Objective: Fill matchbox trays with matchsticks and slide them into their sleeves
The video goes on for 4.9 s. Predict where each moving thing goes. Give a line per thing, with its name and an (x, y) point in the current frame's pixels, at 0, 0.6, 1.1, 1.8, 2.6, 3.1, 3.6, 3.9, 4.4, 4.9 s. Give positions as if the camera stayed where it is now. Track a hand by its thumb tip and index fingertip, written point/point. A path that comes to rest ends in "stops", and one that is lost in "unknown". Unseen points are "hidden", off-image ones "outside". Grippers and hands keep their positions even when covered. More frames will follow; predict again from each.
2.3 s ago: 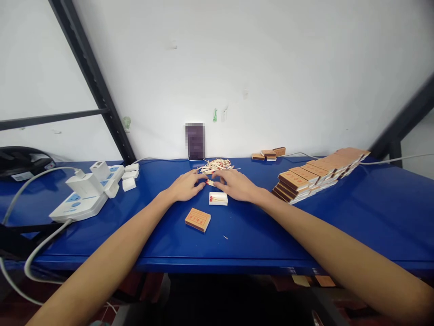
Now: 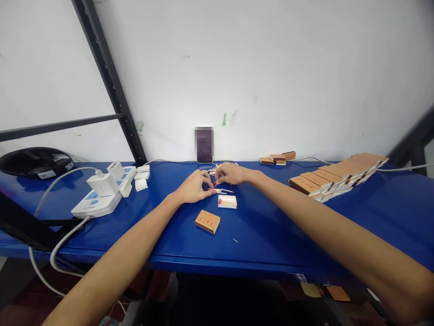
left hand: (218, 192)/(215, 191) (218, 190)/(219, 183) (218, 190)/(220, 187) (217, 190)/(221, 186) unknown
right hand: (218, 182)/(217, 182) (230, 189)/(230, 190) (248, 187)/(247, 190) (244, 189)/(240, 191) (244, 186)/(240, 190) (227, 180)/(229, 184) (227, 176)/(221, 180) (231, 186)/(225, 185) (224, 191)/(221, 192) (226, 192)/(226, 194)

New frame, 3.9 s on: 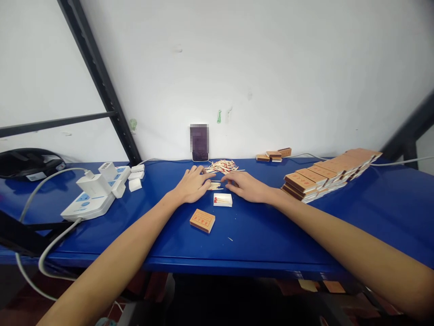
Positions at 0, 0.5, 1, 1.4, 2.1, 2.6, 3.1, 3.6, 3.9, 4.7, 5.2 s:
left hand: (210, 181)/(216, 176) (205, 188)/(206, 190) (207, 190)/(208, 192) (204, 190)/(208, 189) (206, 188)/(208, 188) (210, 190)/(209, 191) (213, 188)/(209, 190) (204, 186)/(206, 187) (203, 184)/(206, 185) (200, 186)/(206, 186) (204, 187)/(207, 187)
right hand: (227, 184)/(221, 183) (220, 189)/(217, 190) (222, 190)/(222, 192) (220, 192)/(219, 194) (220, 191)/(220, 193) (220, 190)/(218, 192) (223, 190)/(215, 190) (226, 189)/(216, 190) (222, 189)/(213, 188) stops

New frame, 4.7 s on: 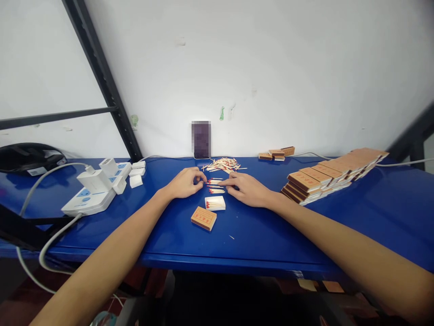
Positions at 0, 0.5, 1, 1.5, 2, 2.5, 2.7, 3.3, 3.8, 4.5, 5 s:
left hand: (201, 183)/(206, 183) (205, 185)/(208, 184) (209, 183)/(210, 185) (210, 184)/(211, 186) (206, 183)/(206, 185) (207, 183)/(207, 185) (207, 185)/(210, 186) (204, 183)/(210, 183) stops

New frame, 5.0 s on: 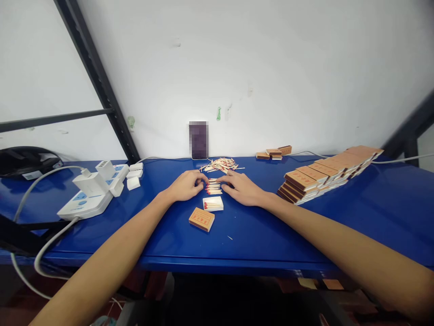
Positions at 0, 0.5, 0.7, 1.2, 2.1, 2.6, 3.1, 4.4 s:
right hand: (222, 185)/(215, 182) (222, 186)/(214, 181) (222, 186)/(213, 181) (221, 186)/(213, 180) (222, 185)/(215, 178) (228, 179)/(220, 175) (230, 177)/(225, 174) (222, 182)/(212, 183)

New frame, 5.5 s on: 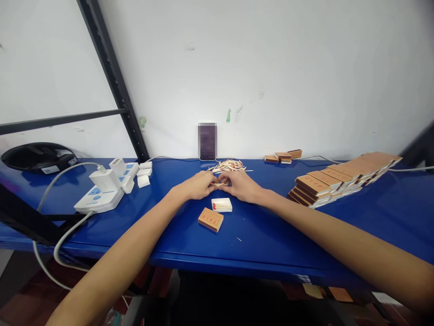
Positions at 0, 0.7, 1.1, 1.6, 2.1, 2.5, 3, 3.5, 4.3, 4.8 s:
orange matchbox sleeve: (211, 219) (211, 219) (211, 219) (211, 219) (200, 209) hidden hidden hidden hidden hidden
bunch of red-tipped matchsticks: (220, 185) (222, 188) (224, 198) (221, 200) (224, 199) stops
left hand: (218, 187)/(216, 190) (219, 193)/(213, 198) (223, 203)/(222, 203) (218, 198)/(219, 199) (208, 217)/(204, 208) (216, 198)/(216, 193) (220, 200)/(218, 201) (221, 200)/(223, 190) (224, 207)/(218, 197) (220, 196)/(220, 189)
right hand: (220, 187)/(218, 184) (223, 193)/(224, 187) (223, 202)/(226, 199) (224, 201)/(223, 202) (230, 200)/(224, 201) (229, 199)/(224, 195) (226, 203)/(226, 203) (230, 198)/(227, 199) (226, 189)/(224, 191) (232, 195)/(232, 200)

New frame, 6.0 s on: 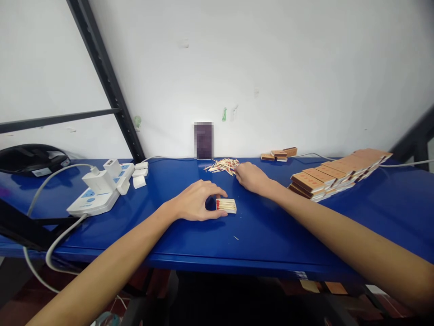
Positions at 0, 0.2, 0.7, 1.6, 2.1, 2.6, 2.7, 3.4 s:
small bunch of matchsticks: hidden (239, 178) (218, 190) stops
single matchstick: hidden hidden hidden hidden hidden (230, 176) (230, 178) (219, 185)
left hand: (228, 216)/(228, 200) (226, 215)/(228, 200) (215, 183)/(217, 181) (207, 187)/(213, 187) (208, 183)/(211, 182) stops
right hand: (239, 173)/(239, 177) (246, 179)/(245, 184) (224, 190)/(219, 190) (229, 183)/(224, 179) (232, 174)/(234, 176) (238, 176)/(238, 180) (239, 176)/(238, 180) (225, 183)/(223, 187)

